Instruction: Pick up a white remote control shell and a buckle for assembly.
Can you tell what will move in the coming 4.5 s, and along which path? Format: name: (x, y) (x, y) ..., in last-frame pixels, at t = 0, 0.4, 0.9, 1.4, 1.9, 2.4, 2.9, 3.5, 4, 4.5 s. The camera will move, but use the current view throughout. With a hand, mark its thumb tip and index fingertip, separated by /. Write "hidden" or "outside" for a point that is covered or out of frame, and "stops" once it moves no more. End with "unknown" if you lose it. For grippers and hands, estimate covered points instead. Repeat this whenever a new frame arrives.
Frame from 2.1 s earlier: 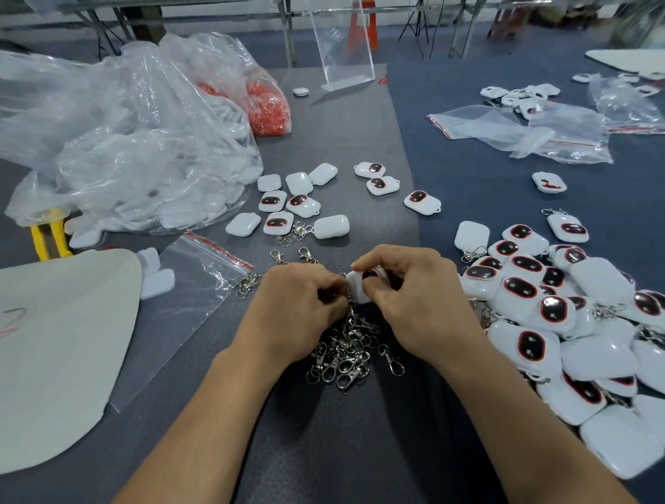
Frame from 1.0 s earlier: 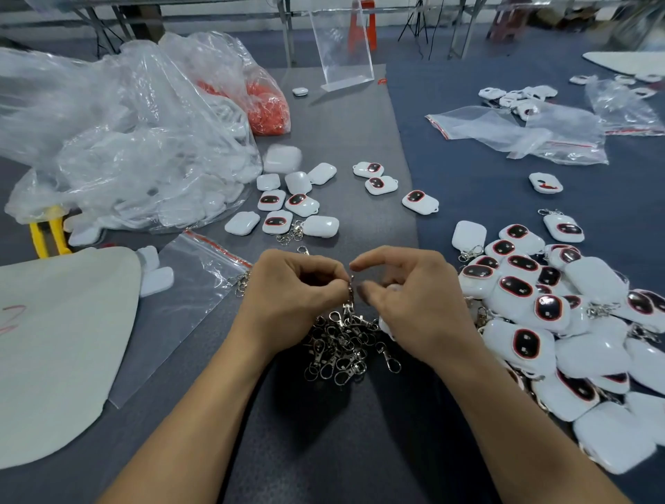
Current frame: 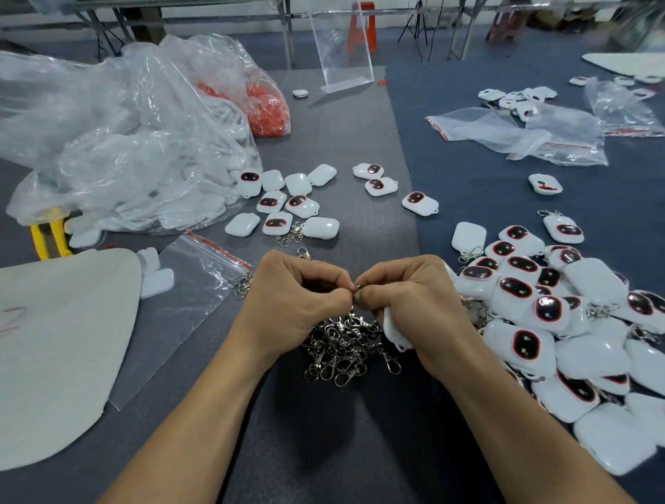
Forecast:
white remote control shell: (395, 329) (382, 289) (361, 278) (358, 280) (356, 286) (367, 279) (369, 279) (367, 291) (376, 271) (374, 267)
metal swivel buckle: (353, 295) (315, 270) (344, 296) (344, 300) (345, 308) (342, 277) (344, 285) (343, 300) (348, 274) (350, 264)
left hand: (346, 298)/(354, 295) (317, 277)/(317, 277) (341, 296)/(342, 294) (340, 298)/(347, 290) (354, 293)/(342, 294) (344, 278)/(346, 273) (353, 278)/(348, 272) (346, 303)/(336, 303) (347, 280)/(349, 285) (356, 274)/(361, 266)
right hand: (357, 304)/(348, 297) (379, 279)/(361, 260) (365, 271)/(351, 262) (365, 268)/(346, 266) (362, 279)/(346, 272) (374, 280)/(361, 268) (376, 283)/(359, 271) (372, 289)/(360, 276) (379, 274)/(368, 257) (378, 267)/(369, 253)

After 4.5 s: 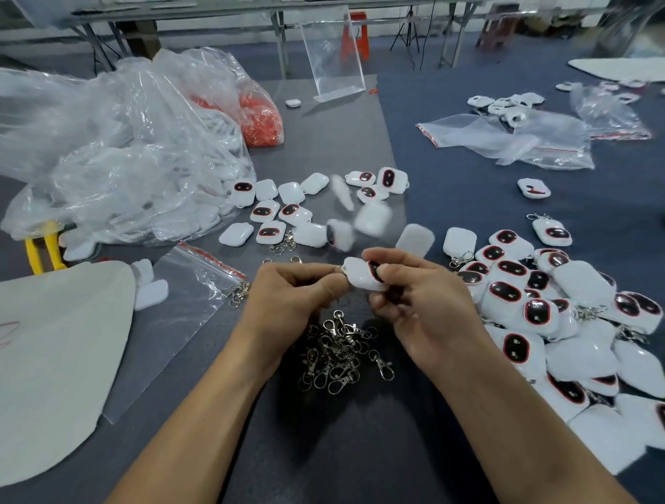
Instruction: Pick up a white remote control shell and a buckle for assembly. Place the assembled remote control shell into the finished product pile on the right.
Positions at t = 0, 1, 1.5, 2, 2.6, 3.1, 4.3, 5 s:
white remote control shell: (366, 274) (365, 278) (404, 268) (431, 259) (462, 249) stops
metal swivel buckle: (342, 272) (340, 286) (365, 282) hidden hidden hidden hidden hidden
white remote control shell: hidden hidden hidden (384, 269) (343, 292) (365, 270) (387, 280) (371, 284)
left hand: (348, 282)/(352, 274) (337, 291)/(328, 309) (350, 285)/(354, 273) (342, 290)/(345, 286) (344, 324)/(350, 315) (358, 326)/(358, 302) (351, 303)/(356, 286) (329, 318)/(335, 318)
right hand: (370, 274)/(360, 261) (371, 271)/(358, 259) (421, 249)/(412, 245) (403, 282)/(381, 254) (347, 293)/(326, 281) (365, 278)/(370, 266) (353, 293)/(356, 289) (347, 300)/(348, 302)

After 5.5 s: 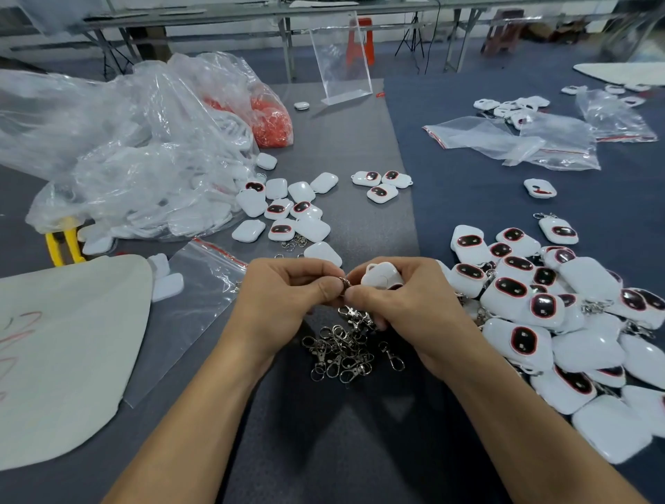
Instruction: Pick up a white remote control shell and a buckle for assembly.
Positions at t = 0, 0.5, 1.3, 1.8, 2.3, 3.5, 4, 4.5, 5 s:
white remote control shell: (381, 276) (395, 272) (394, 275) (408, 266) (405, 269) (400, 269) (395, 271) (385, 278) (365, 277)
metal swivel buckle: (346, 286) (359, 289) (354, 288) (360, 274) (360, 278) (358, 285) (359, 289) (351, 302) (344, 302)
left hand: (338, 289)/(346, 281) (350, 284)/(350, 277) (354, 297)/(358, 280) (350, 285)/(351, 279) (352, 292)/(355, 274) (357, 280)/(356, 269) (356, 289)/(361, 277) (341, 297)/(350, 292) (345, 301)/(346, 298)
right hand: (342, 297)/(347, 291) (360, 283)/(362, 283) (361, 287)/(363, 285) (370, 284)/(375, 282) (367, 286)/(372, 284) (357, 283)/(363, 284) (356, 294)/(359, 292) (350, 302)/(350, 295) (366, 284)/(364, 259)

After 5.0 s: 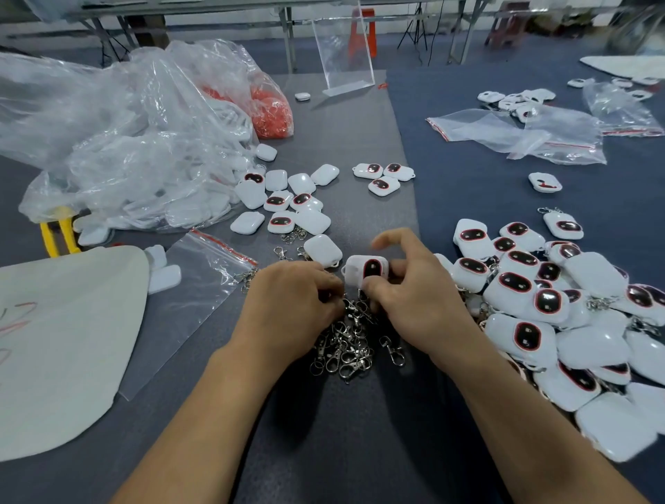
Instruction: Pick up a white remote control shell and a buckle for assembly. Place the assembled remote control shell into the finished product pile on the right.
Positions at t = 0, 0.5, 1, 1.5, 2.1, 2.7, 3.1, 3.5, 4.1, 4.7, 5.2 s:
white remote control shell: (366, 271) (363, 282) (362, 289) (362, 279) (387, 267) (464, 244) (444, 249) (406, 260) (385, 272) (372, 272) (397, 267)
metal swivel buckle: (344, 296) (344, 301) (344, 307) (342, 286) (364, 288) (429, 252) (408, 257) (376, 263) (363, 291) (366, 289) (369, 287)
white remote control shell: hidden hidden hidden hidden hidden (450, 317) (401, 291) (340, 275) (334, 289) (344, 270) (348, 270)
left hand: (345, 296)/(346, 292) (344, 299)/(350, 296) (346, 301)/(340, 298) (333, 263)/(345, 261) (367, 281)/(366, 251) (440, 322)/(439, 278) (406, 299)/(393, 279) (380, 280)/(378, 242) (358, 282)/(351, 294) (347, 304)/(344, 318) (367, 281)/(358, 309)
right hand: (367, 278)/(365, 252) (367, 279)/(363, 273) (365, 285)/(360, 278) (366, 283)/(361, 267) (391, 269)/(381, 256) (466, 245)/(456, 229) (446, 249)/(441, 233) (409, 262)/(404, 244) (386, 269)/(380, 255) (362, 274)/(348, 260) (400, 259)/(388, 247)

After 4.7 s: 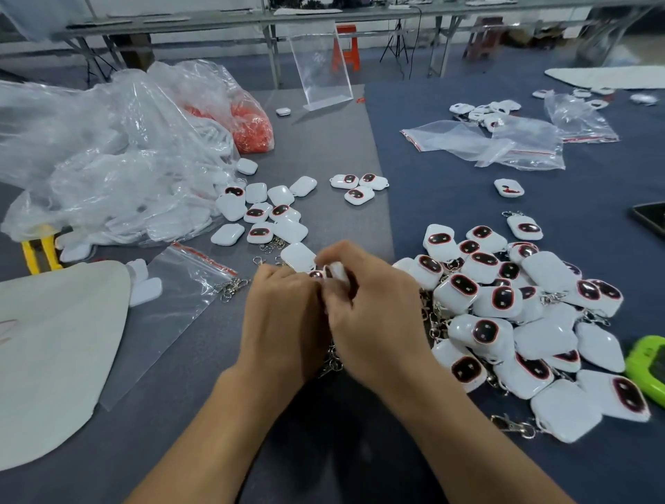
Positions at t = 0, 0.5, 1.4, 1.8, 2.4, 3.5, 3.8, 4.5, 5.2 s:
white remote control shell: (338, 275) (362, 271) (452, 269) stops
white remote control shell: (317, 275) (320, 275) (310, 285) (349, 270) (346, 273) (342, 304) hidden hidden (362, 319)
left hand: (321, 308)/(317, 321) (338, 285)/(330, 311) (317, 291)/(318, 258) (271, 285)/(293, 258) (287, 278)/(295, 260) (320, 278)/(326, 272) (318, 277)/(326, 273) (321, 277)/(328, 281) (325, 297)/(333, 294)
right hand: (332, 278)/(318, 265) (368, 264)/(356, 253) (366, 276)/(342, 238) (350, 270)/(337, 260) (347, 275)/(333, 265) (344, 283)/(328, 283) (324, 284)/(323, 285) (326, 281)/(325, 281) (332, 288)/(321, 289)

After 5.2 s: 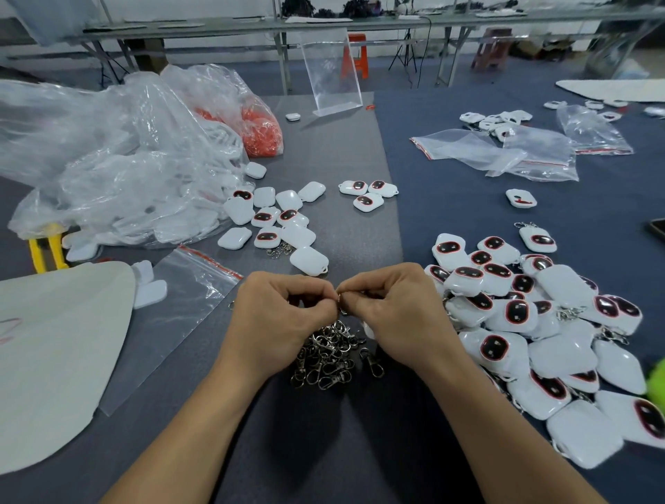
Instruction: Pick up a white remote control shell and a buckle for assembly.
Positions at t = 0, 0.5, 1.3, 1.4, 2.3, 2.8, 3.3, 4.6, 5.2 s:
white remote control shell: (370, 329) (366, 329) (323, 275) (304, 277) (346, 265) (336, 292) (334, 293) (346, 285) (350, 274)
metal swivel buckle: (339, 302) (334, 300) (252, 258) (246, 257) (306, 299) (315, 307) (315, 309) (325, 300) (326, 294)
left hand: (333, 306)/(341, 302) (326, 307)/(333, 305) (250, 264)/(251, 260) (247, 262)/(251, 256) (303, 306)/(302, 301) (309, 310)/(317, 307) (306, 309)/(316, 309) (324, 293)/(325, 282) (326, 282)/(333, 275)
right hand: (340, 296)/(329, 296) (334, 298)/(324, 297) (316, 291)/(312, 264) (297, 295)/(295, 275) (339, 276)/(345, 280) (336, 278)/(334, 278) (332, 282)/(329, 282) (350, 276)/(344, 275) (354, 268)/(343, 265)

